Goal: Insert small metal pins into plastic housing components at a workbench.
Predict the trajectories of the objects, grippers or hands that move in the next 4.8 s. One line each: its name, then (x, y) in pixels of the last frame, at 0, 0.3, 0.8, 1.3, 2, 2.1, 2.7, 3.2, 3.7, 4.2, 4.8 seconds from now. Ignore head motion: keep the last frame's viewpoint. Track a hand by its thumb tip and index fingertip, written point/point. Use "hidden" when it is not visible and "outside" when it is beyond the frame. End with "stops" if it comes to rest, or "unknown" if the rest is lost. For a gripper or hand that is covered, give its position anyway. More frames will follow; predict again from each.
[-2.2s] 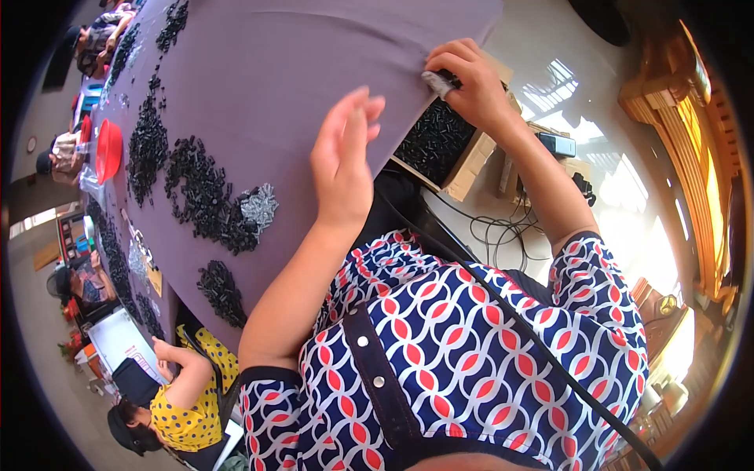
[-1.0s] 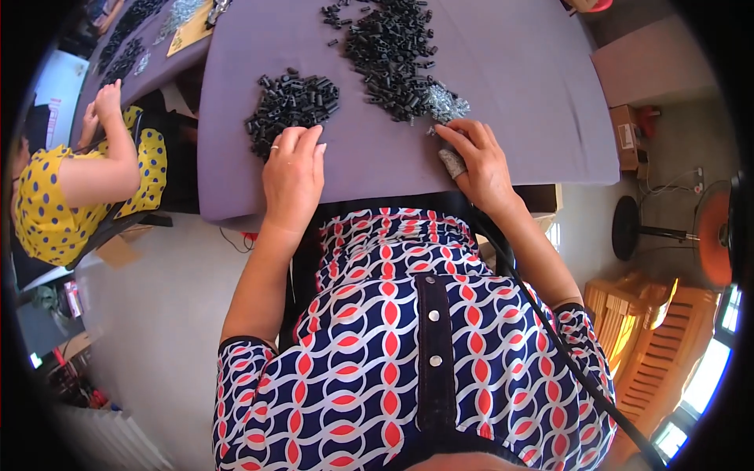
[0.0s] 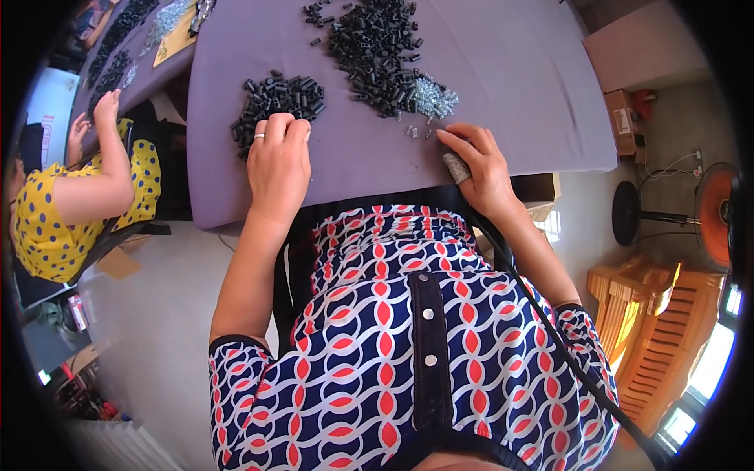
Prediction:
black plastic housing: hidden hidden hidden hidden (347, 148) (374, 154) (374, 155) (378, 153) (381, 158) (402, 174) (368, 151)
left hand: (305, 134)/(305, 127) (296, 136)/(300, 126) (310, 136)/(307, 128) (308, 133)/(310, 126) (342, 152)/(339, 145) (369, 159)/(369, 154) (367, 159)/(372, 150) (368, 158)/(375, 152) (373, 163)/(379, 156) (397, 180)/(401, 173) (362, 162)/(369, 154)
right hand: (458, 161)/(441, 133) (455, 151)/(436, 130) (454, 150)/(444, 135) (448, 151)/(440, 138) (450, 151)/(444, 137) (448, 151)/(442, 136) (456, 147)/(447, 130) (462, 146)/(450, 129) (454, 140)/(447, 127) (428, 178)/(422, 162) (411, 132)/(406, 120)

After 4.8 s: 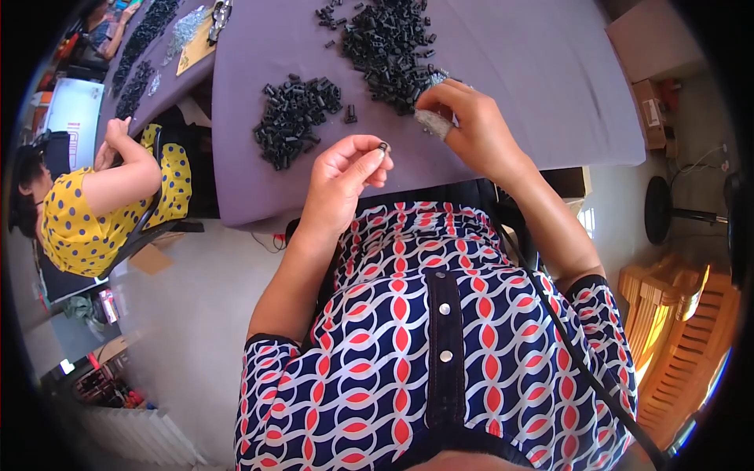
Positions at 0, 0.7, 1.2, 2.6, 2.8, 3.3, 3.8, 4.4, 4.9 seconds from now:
black plastic housing: (384, 147) (355, 153) (353, 152) (417, 162) (418, 168) (411, 156) (431, 170) (428, 184) (479, 156)
left hand: (378, 158)/(386, 150) (358, 162)/(363, 155) (354, 160)/(359, 151) (405, 171)/(408, 165) (403, 173)/(410, 171) (398, 166)/(405, 163) (408, 168)/(422, 167) (409, 177)/(415, 171) (341, 146)/(340, 134)
right hand: (427, 127)/(421, 115) (432, 123)/(414, 107) (431, 127)/(417, 114) (429, 169)/(417, 159) (434, 173)/(421, 164) (428, 177)/(404, 128) (430, 184)/(417, 153) (442, 184)/(436, 150) (503, 137)/(497, 106)

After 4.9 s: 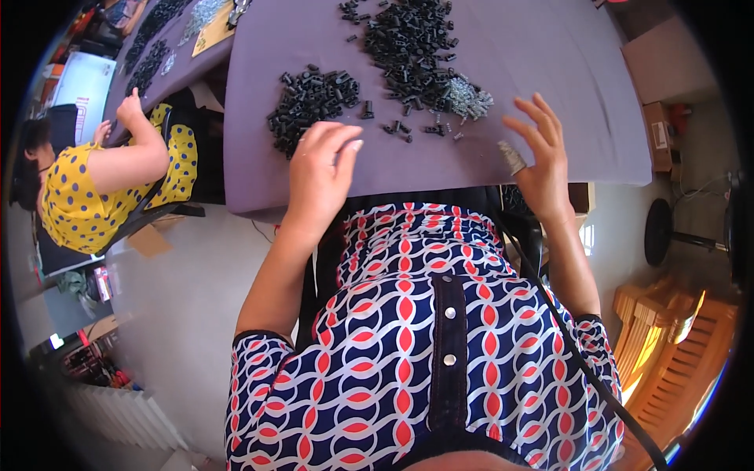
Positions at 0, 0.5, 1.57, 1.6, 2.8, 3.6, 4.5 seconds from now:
black plastic housing: (496, 163) (544, 143) stops
left hand: (355, 144)/(354, 132) (395, 153)/(392, 150) stops
right hand: (515, 148)/(512, 117) (623, 419)/(626, 413) (650, 354)/(652, 343) (646, 353)/(649, 342) (594, 339)/(583, 322) (559, 332)/(538, 307) (535, 306)/(513, 272)

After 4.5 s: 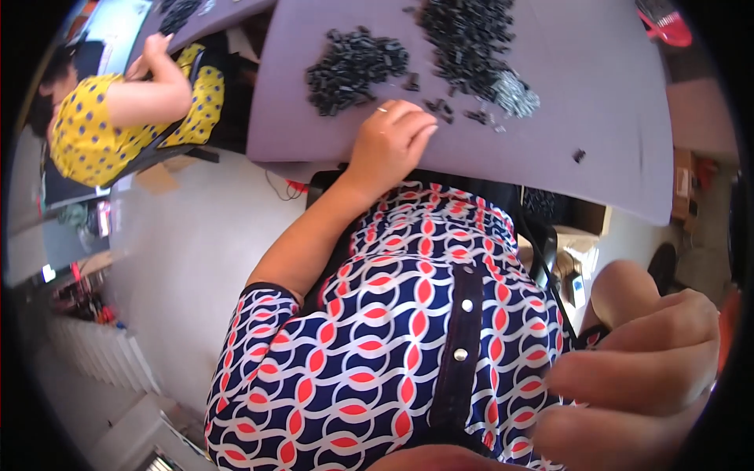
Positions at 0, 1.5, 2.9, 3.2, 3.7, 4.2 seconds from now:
black plastic housing: hidden hidden (458, 117) (463, 146) stops
left hand: (432, 127)/(430, 123) (422, 122)/(424, 116) (455, 124)/(454, 116) (457, 151)/(462, 139) (463, 134)/(469, 135) (456, 135)/(466, 135)
right hand: (567, 310)/(556, 271) (581, 273)/(580, 235) (495, 125)/(493, 117) (492, 146)/(492, 133) (500, 144)/(498, 135) (486, 153)/(488, 141)

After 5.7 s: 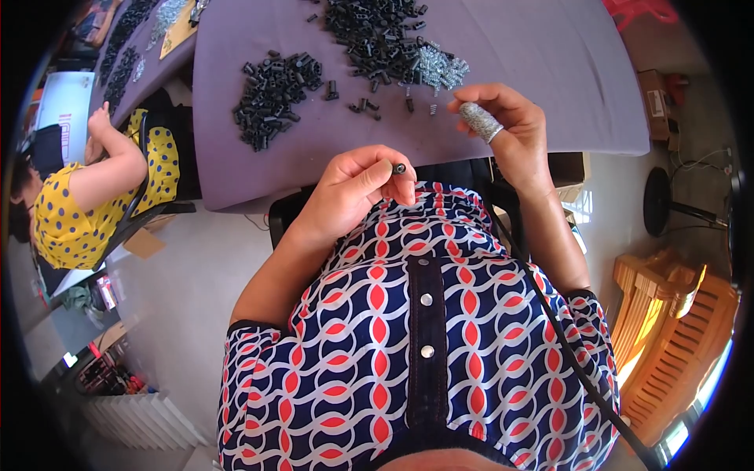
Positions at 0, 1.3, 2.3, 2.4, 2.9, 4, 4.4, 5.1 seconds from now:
black plastic housing: (398, 170) (339, 137) (402, 140) (401, 143) (403, 123) (415, 126) (433, 132) (441, 144)
left hand: (384, 162)/(407, 174) (352, 131)/(372, 151) (392, 131)/(408, 149) (393, 132)/(410, 151) (394, 121)/(408, 139) (405, 122)/(413, 138) (412, 133)/(420, 143) (413, 142)/(426, 141)
right hand: (468, 113)/(457, 96) (418, 118)/(406, 101) (431, 139)/(417, 132) (430, 142)/(417, 134) (433, 122)/(413, 99) (431, 137)/(427, 130) (438, 138)/(436, 133) (434, 158)/(426, 127)

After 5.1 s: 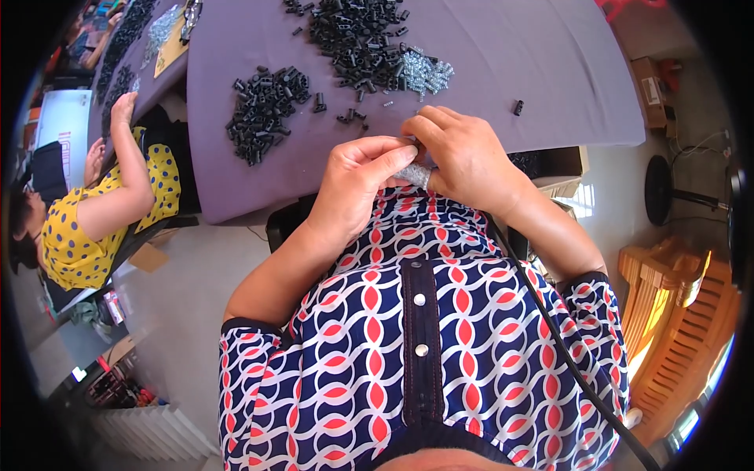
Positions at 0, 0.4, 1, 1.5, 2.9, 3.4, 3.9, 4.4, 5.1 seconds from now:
black plastic housing: (418, 153) (426, 160) (478, 116) (522, 67) stops
left hand: (401, 150)/(414, 148) (405, 157)/(423, 154) (370, 127)/(380, 117) (355, 130)/(356, 122) (363, 136)/(357, 131) (398, 131)/(401, 114) (403, 127)/(405, 120) stops
right hand: (423, 164)/(412, 134) (415, 176)/(407, 146) (470, 121)/(465, 88) (509, 111)/(521, 76) (438, 126)/(422, 106) (428, 129)/(426, 117) (419, 127)/(421, 124) (420, 122)/(417, 123) (419, 120)/(420, 120)

